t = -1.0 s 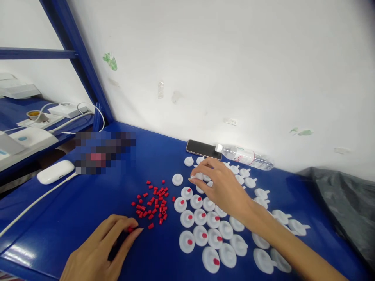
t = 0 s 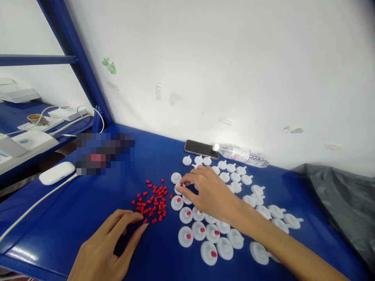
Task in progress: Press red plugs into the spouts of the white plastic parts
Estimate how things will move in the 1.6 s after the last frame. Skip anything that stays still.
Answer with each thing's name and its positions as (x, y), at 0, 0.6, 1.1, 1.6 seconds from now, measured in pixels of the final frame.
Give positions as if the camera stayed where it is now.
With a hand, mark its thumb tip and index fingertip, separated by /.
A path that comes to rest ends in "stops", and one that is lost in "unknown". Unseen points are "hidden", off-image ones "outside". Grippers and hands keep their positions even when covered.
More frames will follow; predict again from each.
white plastic spouted part: (180, 189) (186, 209) (162, 258) (187, 188)
small red plug: (182, 185) (177, 212) (160, 218) (145, 222)
right hand: (179, 187)/(181, 186) (183, 213)/(182, 213) (181, 240)/(167, 235) (182, 188)/(180, 187)

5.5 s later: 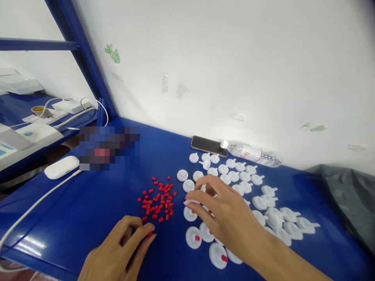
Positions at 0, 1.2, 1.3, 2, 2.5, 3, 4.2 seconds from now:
white plastic spouted part: (190, 212) (194, 226) stops
white plastic spouted part: hidden hidden hidden hidden (221, 218) (221, 218) (222, 190)
left hand: (150, 237)/(153, 227) (153, 231)/(156, 220) (153, 232)/(156, 219) (153, 232)/(156, 219) (153, 236)/(157, 225) (189, 235)/(190, 213) (131, 187)/(128, 189)
right hand: (190, 199)/(185, 200) (206, 196)/(199, 195) (205, 195)/(200, 197) (186, 189)/(185, 195) (234, 217)/(226, 209) (221, 213)/(213, 206) (224, 201)/(221, 198)

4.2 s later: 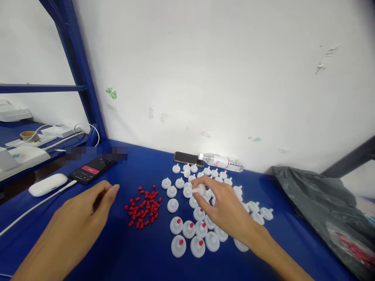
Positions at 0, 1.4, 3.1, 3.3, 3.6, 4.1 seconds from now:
white plastic spouted part: (199, 190) (186, 202) hidden hidden hidden hidden
white plastic spouted part: hidden hidden (203, 197) (203, 178) (205, 197) (199, 213)
left hand: (123, 190)/(118, 196) (129, 200)/(131, 202) unknown
right hand: (197, 192)/(195, 190) (188, 198)/(184, 199) (187, 202)/(184, 201) (199, 180)/(195, 179) (201, 199)/(198, 201) (198, 211)/(194, 211)

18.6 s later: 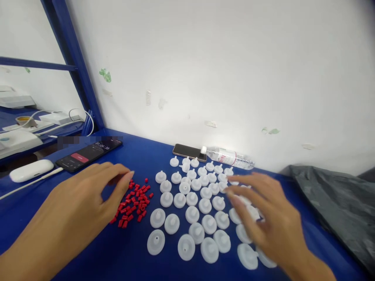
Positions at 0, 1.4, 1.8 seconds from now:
left hand: (134, 175)/(128, 177) (160, 156)/(156, 156) (156, 155)/(158, 157)
right hand: (233, 195)/(227, 192) (241, 178)/(244, 172) (241, 173)/(244, 169)

